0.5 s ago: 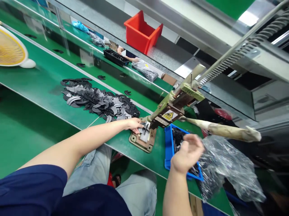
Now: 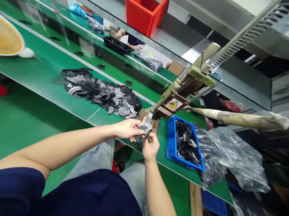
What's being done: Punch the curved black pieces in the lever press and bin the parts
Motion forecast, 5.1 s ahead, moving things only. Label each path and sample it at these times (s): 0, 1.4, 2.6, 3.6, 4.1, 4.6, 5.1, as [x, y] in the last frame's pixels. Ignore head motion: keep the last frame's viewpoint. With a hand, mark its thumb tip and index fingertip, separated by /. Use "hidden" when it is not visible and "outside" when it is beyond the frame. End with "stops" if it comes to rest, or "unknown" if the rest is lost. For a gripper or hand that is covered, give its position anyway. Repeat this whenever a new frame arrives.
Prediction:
black curved piece with clip: [144, 134] [145, 129] [148, 93] stops
black plastic clip strip: hidden hidden hidden [195, 149] [196, 150] [148, 153] [143, 151]
left hand: [148, 134]/[141, 132] [146, 127]/[140, 130] [133, 127]/[131, 128] [132, 131]/[129, 133] [132, 131]/[129, 133] [146, 153]/[149, 150] [142, 154]/[145, 151]
right hand: [143, 135]/[144, 136] [155, 144]/[154, 138] [177, 153]/[174, 149] [195, 153]/[195, 148] [199, 151]/[198, 149] [154, 156]/[152, 150] [149, 156]/[147, 150]

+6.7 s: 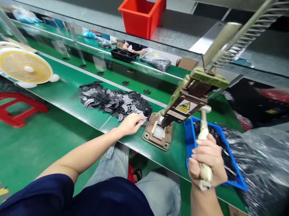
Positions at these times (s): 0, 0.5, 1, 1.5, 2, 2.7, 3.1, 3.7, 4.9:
black crescent piece: hidden hidden [130, 125] [148, 125] [154, 122] [159, 124] stops
black crescent piece: hidden hidden hidden hidden hidden hidden [135, 121] [129, 133] [155, 123]
left hand: [142, 123]/[144, 121] [131, 117]/[138, 117] [132, 118]/[137, 118] [145, 129]/[144, 128] [157, 124]/[151, 123] [161, 126]/[160, 126] [138, 122]/[139, 121] [127, 135]/[128, 131] [158, 125]/[156, 125]
right hand: [190, 156]/[194, 158] [194, 163]/[194, 166] [194, 164]/[194, 166] [195, 164]/[193, 166] [194, 164]/[194, 166] [195, 163]/[195, 167] [194, 162]/[196, 166] stops

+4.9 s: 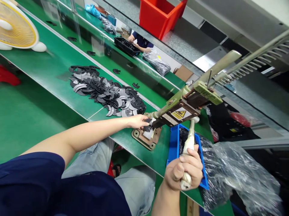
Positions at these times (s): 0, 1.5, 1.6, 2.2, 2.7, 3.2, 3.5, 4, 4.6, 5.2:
tape-wrapped press lever: [189, 149] [240, 153] [255, 134] [258, 144] stops
black plastic clip strip: [150, 125] [150, 127] [151, 126] [150, 137] [150, 143] [151, 143] [152, 147] [142, 114] [153, 97] [148, 94]
black crescent piece: [151, 124] [152, 127] [152, 126] [149, 138] [150, 142] [150, 138] [151, 141] [141, 114] [152, 98] [148, 95]
black crescent piece: [147, 122] [146, 126] [146, 126] [143, 136] [143, 141] [147, 140] [147, 150] [139, 118] [151, 97] [147, 94]
left hand: [150, 125]/[148, 124] [150, 126]/[147, 123] [149, 125]/[148, 123] [148, 135]/[143, 131] [151, 142]/[144, 137] [150, 146]/[139, 144] [153, 148]/[144, 141] [145, 117]/[143, 118] [153, 98]/[154, 97] [129, 133]/[126, 134]
right hand: [180, 162]/[180, 168] [231, 154]/[253, 144] [260, 147]/[288, 122] [147, 138]/[149, 135] [147, 144]/[148, 140] [150, 148]/[149, 143] [153, 153]/[152, 148] [164, 157]/[166, 152] [164, 158]/[163, 154] [204, 179]/[202, 174]

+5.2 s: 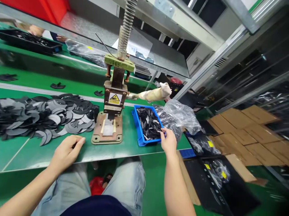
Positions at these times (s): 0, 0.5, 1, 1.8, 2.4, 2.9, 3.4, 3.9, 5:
tape-wrapped press lever: [150, 95] [150, 95] [150, 95] [150, 95] [144, 94] [130, 120] [128, 119] [128, 119] [131, 120]
black plastic clip strip: [160, 131] [160, 132] [163, 128] [114, 150] [107, 119] stops
black crescent piece: hidden hidden hidden hidden hidden hidden [45, 133] [53, 135] hidden
left hand: [84, 142]/[84, 144] [87, 143]/[86, 145] [86, 143]/[85, 145] [107, 154]/[110, 151] [103, 122]/[106, 122] [101, 124]/[106, 123] [55, 134]/[43, 133] [59, 128]/[58, 132] unknown
right hand: [161, 133]/[160, 130] [161, 133]/[160, 132] [163, 131]/[163, 127] [118, 152]/[116, 145] [146, 90]/[148, 89] [129, 138]/[129, 143] stops

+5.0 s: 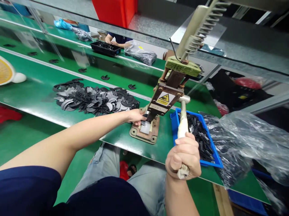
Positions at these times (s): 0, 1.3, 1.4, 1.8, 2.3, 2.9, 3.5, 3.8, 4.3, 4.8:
tape-wrapped press lever: [183, 132] [181, 130] [181, 130] [181, 130] [181, 130] [180, 131] [179, 131] [179, 130] [236, 95] [240, 105]
black plastic clip strip: [147, 121] [147, 121] [147, 121] [147, 121] [147, 121] [147, 121] [147, 121] [147, 121] [144, 120] [140, 140]
black crescent piece: hidden [144, 119] [144, 119] [144, 119] [144, 119] [144, 119] [144, 119] [144, 119] [144, 121] [136, 142]
black crescent piece: hidden hidden hidden [122, 119] [130, 123] [139, 112] [144, 116] [144, 116] [142, 121] [137, 134]
right hand: [176, 153]/[174, 158] [174, 150]/[175, 157] [173, 150]/[175, 157] [173, 150]/[175, 157] [173, 150]/[174, 157] [172, 151]/[174, 156] [175, 152]/[174, 157] [175, 153]/[174, 157] [235, 119]/[267, 87] [135, 139]/[139, 139]

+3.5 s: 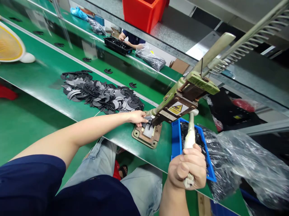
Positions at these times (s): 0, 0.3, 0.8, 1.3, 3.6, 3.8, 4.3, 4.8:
tape-wrapped press lever: [190, 143] [190, 142] [259, 123] [260, 133] stops
black plastic clip strip: [150, 125] [150, 125] [149, 124] [145, 144] [152, 97] stops
black crescent piece: [151, 124] [151, 124] [149, 125] [143, 145] [152, 98] stops
black crescent piece: [148, 119] [148, 120] [144, 125] [139, 138] [150, 96] stops
black plastic clip strip: hidden hidden hidden hidden hidden hidden [207, 156] [189, 155]
left hand: [150, 123]/[145, 121] [149, 124]/[146, 122] [148, 123]/[146, 123] [145, 141]/[139, 140] unknown
right hand: [187, 163]/[182, 167] [187, 164]/[182, 167] [259, 146]/[288, 122] [142, 142]/[144, 142] [164, 156]/[159, 152] [177, 165]/[171, 158] [203, 155]/[206, 154] [189, 159]/[190, 153]

